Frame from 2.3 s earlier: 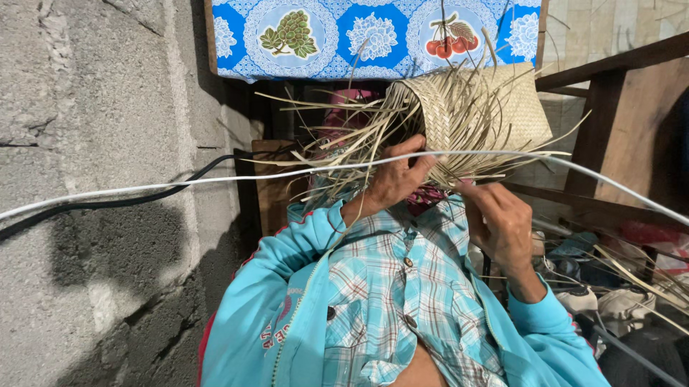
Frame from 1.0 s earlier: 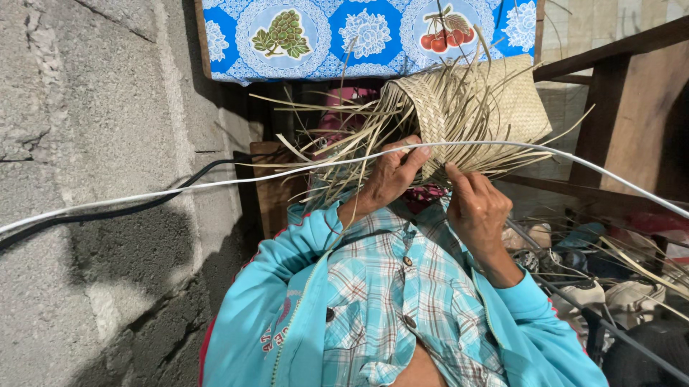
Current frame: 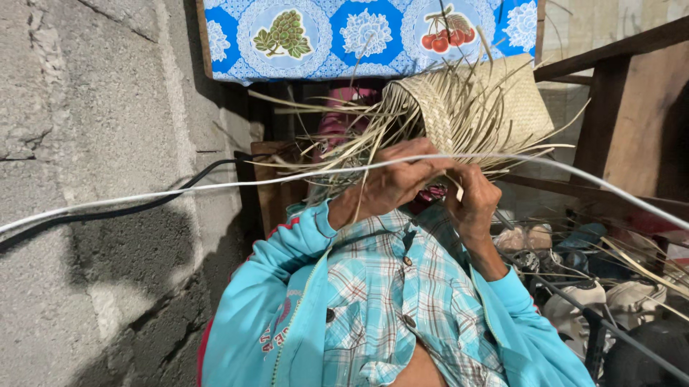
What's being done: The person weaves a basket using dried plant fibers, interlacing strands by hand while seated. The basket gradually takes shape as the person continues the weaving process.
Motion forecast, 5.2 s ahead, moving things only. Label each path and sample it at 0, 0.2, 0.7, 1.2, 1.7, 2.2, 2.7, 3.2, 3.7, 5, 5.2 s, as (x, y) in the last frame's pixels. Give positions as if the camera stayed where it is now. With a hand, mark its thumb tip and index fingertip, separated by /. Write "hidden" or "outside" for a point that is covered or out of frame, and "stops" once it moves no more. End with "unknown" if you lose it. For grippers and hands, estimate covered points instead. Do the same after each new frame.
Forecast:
thin metal weaving tool: hidden hidden hidden hidden hidden hidden hidden hidden (512, 244) (530, 236) (528, 235)
left hand: (444, 175)/(457, 159) (451, 212)/(460, 202) (431, 159)/(427, 155) (434, 160)/(430, 157) (434, 165)/(433, 158) (434, 165)/(430, 160) (437, 155)/(427, 145) (445, 172)/(438, 168) (436, 153)/(424, 155) (445, 153)/(444, 152) (443, 154)/(440, 160)
right hand: (451, 176)/(453, 167) (440, 179)/(453, 161) (456, 173)/(453, 162) (454, 174)/(453, 163) (453, 171)/(453, 166) (455, 174)/(453, 166) (457, 180)/(452, 162) (456, 186)/(450, 161) (474, 201)/(463, 173) (473, 191)/(460, 161) (472, 195)/(460, 163)

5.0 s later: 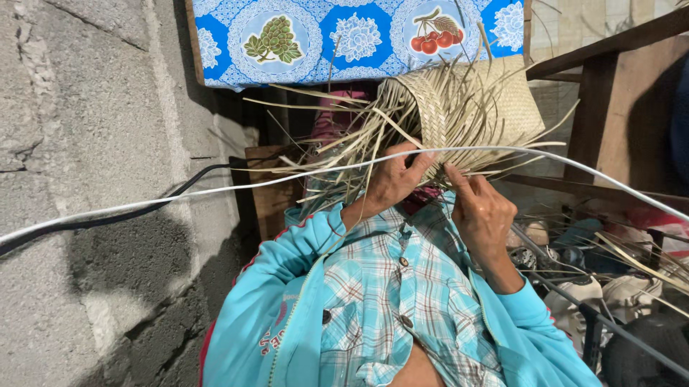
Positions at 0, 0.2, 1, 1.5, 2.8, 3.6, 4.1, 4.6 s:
left hand: (434, 154)/(434, 153) (433, 155)/(430, 162) (421, 156)/(420, 157) (432, 174)/(434, 165) (419, 160)/(415, 159) (435, 161)/(422, 155) (441, 170)/(443, 163) (442, 169)/(440, 164)
right hand: (464, 191)/(449, 162) (464, 195)/(449, 164) (453, 179)/(445, 167) (449, 183)/(442, 165) (445, 173)/(446, 169) (447, 179)/(443, 162) (448, 181)/(445, 164) (462, 196)/(452, 168)

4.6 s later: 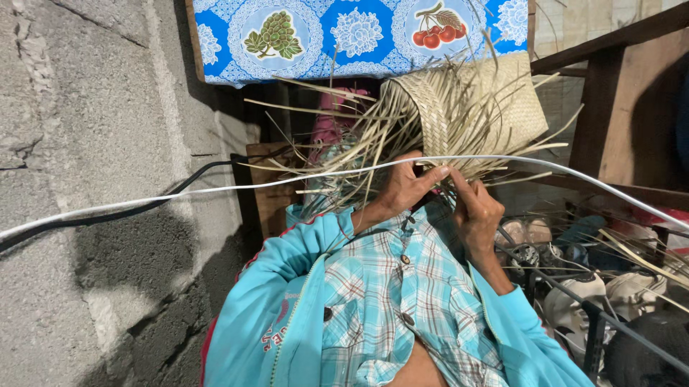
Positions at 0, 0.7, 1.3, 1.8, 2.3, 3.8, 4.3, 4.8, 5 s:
thin metal weaving tool: hidden (556, 237) (554, 223) (543, 234) (540, 235) (529, 230) stops
left hand: (445, 169)/(444, 163) (443, 176)/(448, 170) (441, 178)/(441, 173) (441, 161)/(438, 166) (436, 155)/(432, 173) (429, 152)/(418, 175) (425, 151)/(422, 168) stops
right hand: (465, 196)/(455, 167) (486, 197)/(481, 181) (476, 198)/(467, 178) (471, 192)/(464, 177) (471, 194)/(464, 176) (464, 192)/(449, 168) (466, 190)/(453, 168) (465, 192)/(451, 165) (463, 196)/(448, 167)

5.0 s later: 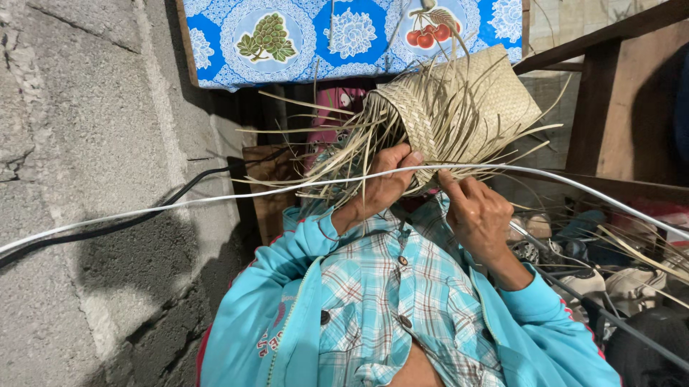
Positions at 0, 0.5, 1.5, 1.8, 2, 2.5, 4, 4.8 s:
left hand: (421, 155)/(413, 169) (419, 150)/(413, 168) (416, 168)/(427, 160) (422, 176)/(424, 172) (419, 166)/(417, 163) stops
right hand: (457, 196)/(441, 168) (451, 181)/(444, 171) (448, 177)/(447, 169) stops

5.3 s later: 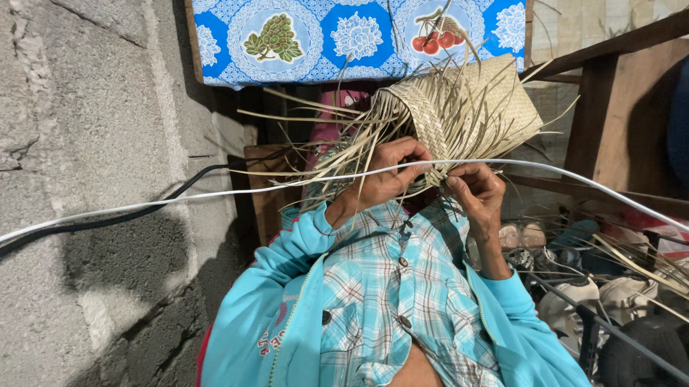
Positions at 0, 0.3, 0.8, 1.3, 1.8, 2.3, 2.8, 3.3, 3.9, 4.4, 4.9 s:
thin metal weaving tool: hidden hidden hidden hidden hidden hidden hidden (559, 240) (552, 211) (560, 237) (542, 236)
left hand: (431, 169)/(428, 162) (431, 169)/(429, 160) (427, 167)/(423, 162) (430, 167)/(429, 161) (435, 168)/(433, 154) (422, 177)/(401, 147) (428, 178)/(422, 167) (433, 175)/(433, 157) stops
right hand: (451, 178)/(455, 176) (451, 178)/(455, 176) (454, 178)/(457, 177) (452, 177)/(455, 177) (450, 183)/(446, 170) (459, 200)/(445, 171) (487, 222)/(474, 191) (487, 206)/(476, 182) (473, 189)/(455, 169) (467, 231)/(454, 223) (468, 193)/(455, 169)

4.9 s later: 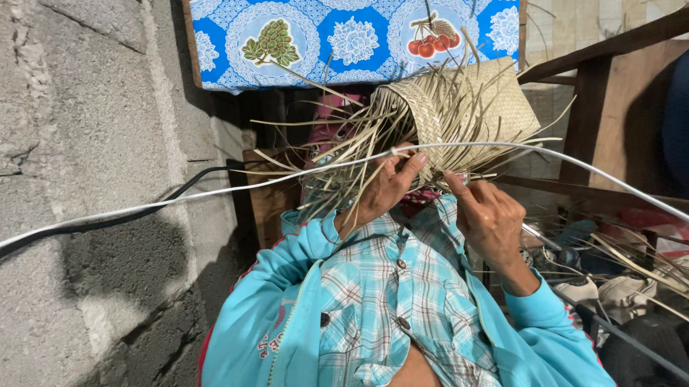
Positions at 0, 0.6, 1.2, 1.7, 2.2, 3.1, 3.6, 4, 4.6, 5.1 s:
thin metal weaving tool: (534, 232) (520, 235) (509, 227) hidden hidden hidden hidden hidden hidden hidden
left hand: (424, 158)/(428, 158) (427, 161)/(427, 161) (424, 161)/(434, 158) (413, 165)/(425, 149) (430, 172)/(433, 160) (413, 152)/(416, 152) (417, 169)/(414, 164) (426, 167)/(422, 163) (425, 167)/(426, 162) (429, 168)/(419, 157)
right hand: (461, 192)/(447, 169) (461, 195)/(445, 170) (456, 189)/(446, 172) (456, 184)/(451, 172) (454, 184)/(448, 169) (458, 188)/(454, 176) (454, 188)/(452, 175) (453, 185)/(451, 175) (452, 181)/(454, 171) (452, 179)/(454, 172)

